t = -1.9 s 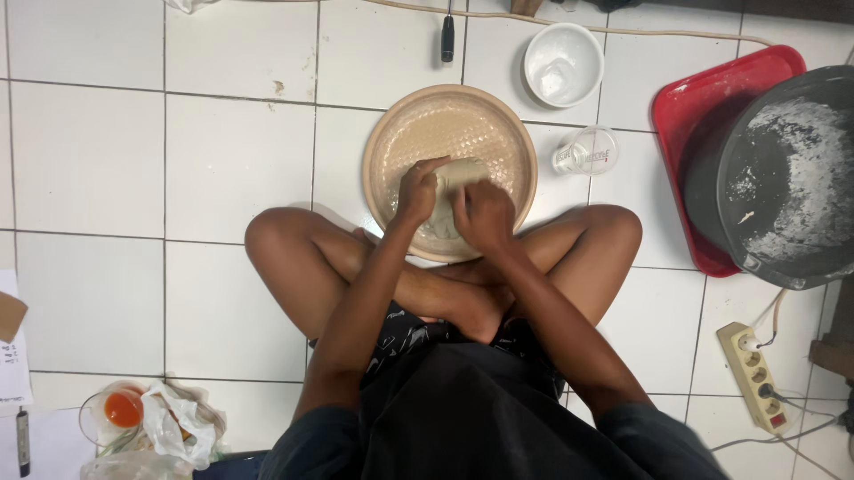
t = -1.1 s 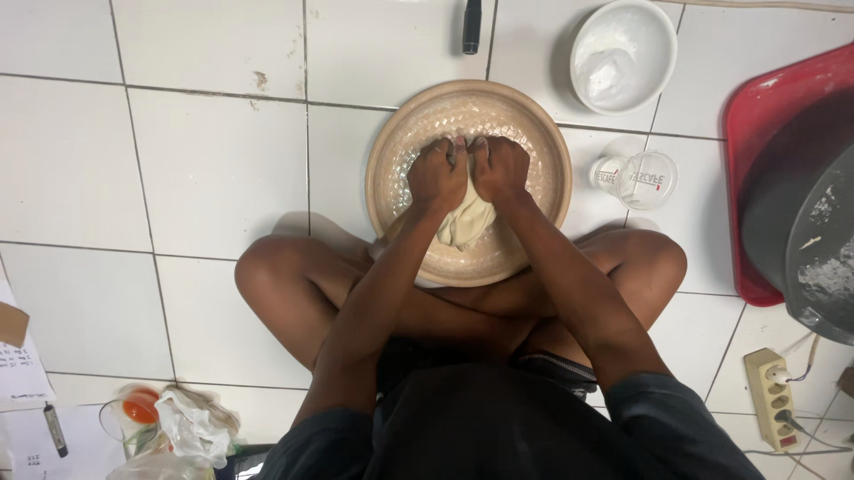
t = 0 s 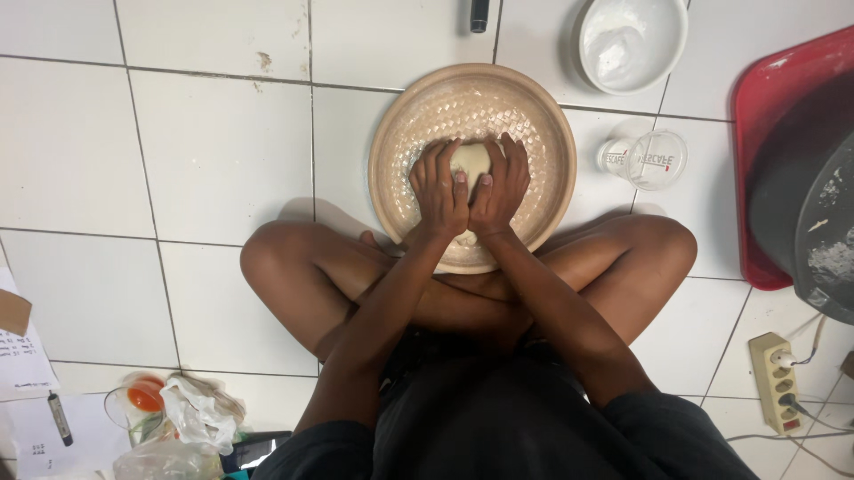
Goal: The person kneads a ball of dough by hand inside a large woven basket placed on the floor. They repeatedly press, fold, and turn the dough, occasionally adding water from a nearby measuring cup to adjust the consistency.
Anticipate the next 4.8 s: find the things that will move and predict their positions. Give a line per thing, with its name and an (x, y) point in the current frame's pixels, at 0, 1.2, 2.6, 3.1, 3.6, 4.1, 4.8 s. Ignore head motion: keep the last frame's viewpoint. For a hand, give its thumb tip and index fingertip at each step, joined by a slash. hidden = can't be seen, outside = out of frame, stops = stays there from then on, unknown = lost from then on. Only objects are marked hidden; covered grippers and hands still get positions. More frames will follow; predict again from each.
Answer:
pale ball of dough: (468, 177) (467, 183) (472, 245) (464, 221) (463, 213) (468, 223) (464, 205)
left hand: (461, 172)/(458, 137) (481, 191)/(469, 131) (479, 235)/(468, 222) (471, 206)/(464, 188) (474, 172)/(466, 168) (476, 191)/(465, 179) (442, 232)/(460, 150)
right hand: (487, 174)/(487, 139) (461, 171)/(475, 133) (472, 206)/(478, 219) (482, 182)/(480, 191) (476, 147)/(483, 158) (478, 182)/(475, 179) (482, 210)/(470, 190)

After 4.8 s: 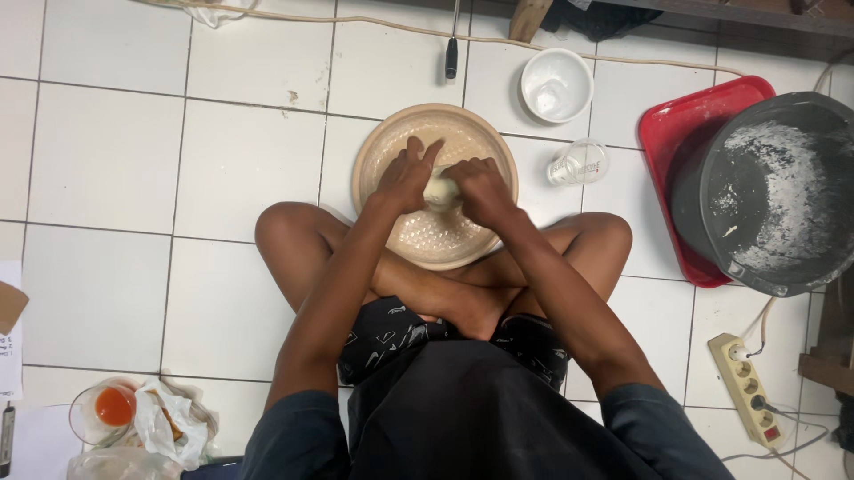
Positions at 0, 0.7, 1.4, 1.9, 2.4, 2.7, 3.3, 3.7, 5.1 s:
pale ball of dough: (442, 191) (435, 178) (436, 174) (431, 190) (444, 226) (444, 217) (445, 201) (446, 212) (441, 201)
left hand: (425, 213)/(438, 144) (456, 200)/(444, 157) (462, 176)/(438, 143) (454, 216)/(442, 170) (452, 253)/(437, 205) (451, 246)/(433, 193) (455, 221)/(436, 177) (456, 235)/(436, 184) (409, 201)/(427, 171)
right hand: (456, 198)/(446, 178) (430, 163)/(442, 161) (442, 142)/(449, 152) (448, 170)/(454, 164) (435, 204)/(443, 200) (434, 181)/(442, 200) (437, 165)/(448, 194) (444, 169)/(449, 183) (428, 248)/(427, 227)

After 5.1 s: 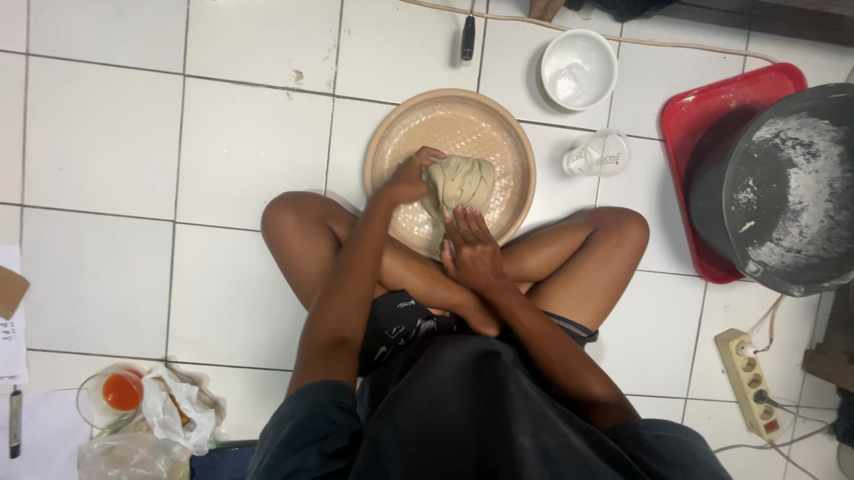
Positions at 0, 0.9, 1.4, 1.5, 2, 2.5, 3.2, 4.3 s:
pale ball of dough: (459, 191) (453, 188) (450, 182) (448, 184) (441, 172) (442, 179) (451, 178) (456, 224)
left hand: (424, 190)/(444, 158) (449, 154)/(443, 149) (449, 124)/(446, 142) (446, 125)/(444, 143) (453, 138)/(444, 149) (456, 128)/(444, 136) (460, 171)/(448, 130) (462, 196)/(451, 197)
right hand: (445, 240)/(445, 218) (452, 132)/(456, 156) (454, 116)/(455, 146) (452, 118)/(460, 140) (435, 169)/(454, 136) (441, 164)/(459, 138) (447, 163)/(458, 140) (470, 188)/(469, 182)

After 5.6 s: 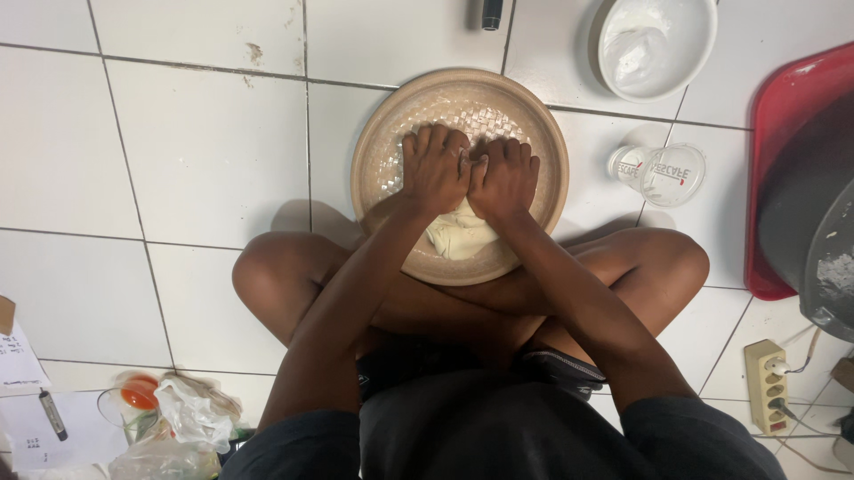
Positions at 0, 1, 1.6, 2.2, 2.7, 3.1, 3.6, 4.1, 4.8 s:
pale ball of dough: (466, 213) (469, 219) (468, 262) (461, 197) (467, 227) (463, 228) (460, 212) (459, 214) (481, 252)
left hand: (467, 155)/(463, 147) (477, 222)/(459, 166) (465, 292)/(457, 244) (464, 211)/(463, 167) (462, 265)/(468, 190) (478, 266)/(459, 200) (466, 238)/(458, 178) (463, 248)/(459, 180) (477, 288)/(475, 225)
right hand: (480, 161)/(489, 154) (474, 204)/(490, 171) (484, 276)/(483, 236) (470, 206)/(466, 161) (467, 256)/(472, 198) (459, 197)/(469, 188) (455, 190)/(469, 179) (468, 202)/(465, 179) (504, 265)/(499, 222)

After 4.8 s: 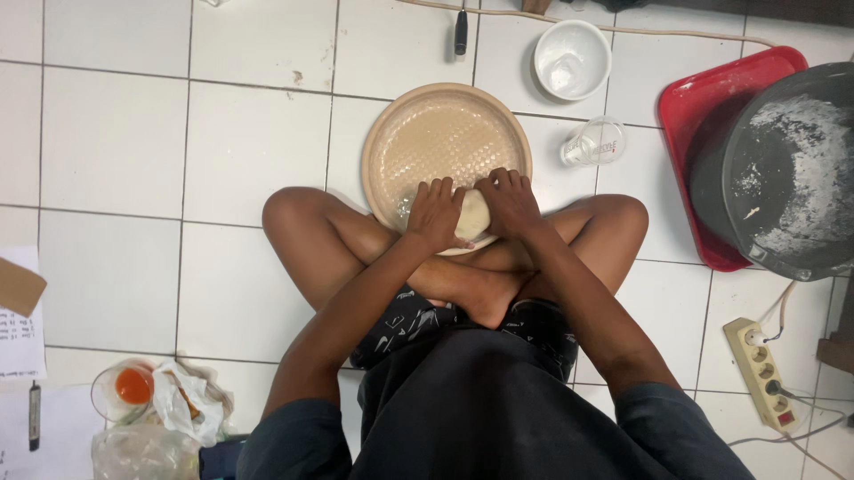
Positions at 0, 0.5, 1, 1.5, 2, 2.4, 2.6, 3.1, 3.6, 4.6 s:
pale ball of dough: (467, 213) (473, 165) (445, 163) (455, 189) (458, 187) (455, 175) (457, 174) (443, 174) (442, 153) (451, 171)
left hand: (466, 247)/(460, 188) (467, 207)/(464, 156) (443, 177)/(441, 142) (422, 153)/(432, 147) (457, 142)/(450, 149) (461, 128)/(451, 139) (455, 127)/(448, 137) (438, 122)/(432, 138) (445, 131)/(440, 142) (455, 165)/(447, 137)
right hand: (488, 227)/(480, 186) (480, 177)/(479, 122) (432, 171)/(437, 136) (442, 244)/(445, 195) (460, 145)/(456, 154) (461, 135)/(466, 142) (459, 128)/(464, 137) (437, 131)/(454, 123) (420, 171)/(448, 134) (456, 164)/(457, 130)

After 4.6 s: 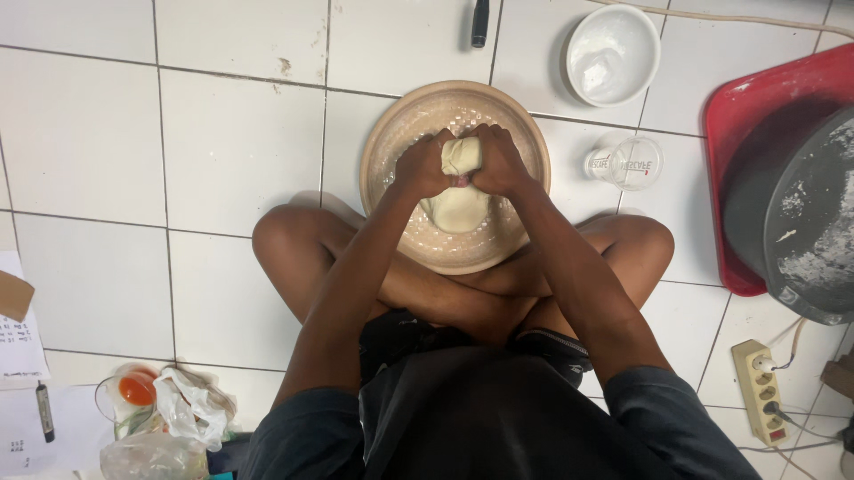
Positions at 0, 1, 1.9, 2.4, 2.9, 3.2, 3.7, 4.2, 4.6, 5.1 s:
pale ball of dough: (459, 187) (475, 229) (462, 201) (463, 202) (466, 247) (468, 243) (456, 198) (454, 212) (454, 201) (455, 201)
left hand: (465, 182)/(456, 147) (477, 198)/(465, 187) (462, 149)/(456, 163) (457, 139)/(453, 156) (461, 266)/(457, 225) (467, 263)/(464, 220) (437, 249)/(453, 212) (458, 159)/(453, 159) (449, 136)/(445, 150) (444, 232)/(424, 156)
right hand: (465, 178)/(468, 139) (497, 208)/(500, 213) (468, 148)/(473, 169) (470, 138)/(474, 159) (477, 259)/(474, 220) (480, 254)/(476, 218) (484, 243)/(475, 218) (459, 160)/(468, 164) (458, 142)/(468, 155) (451, 207)/(488, 165)

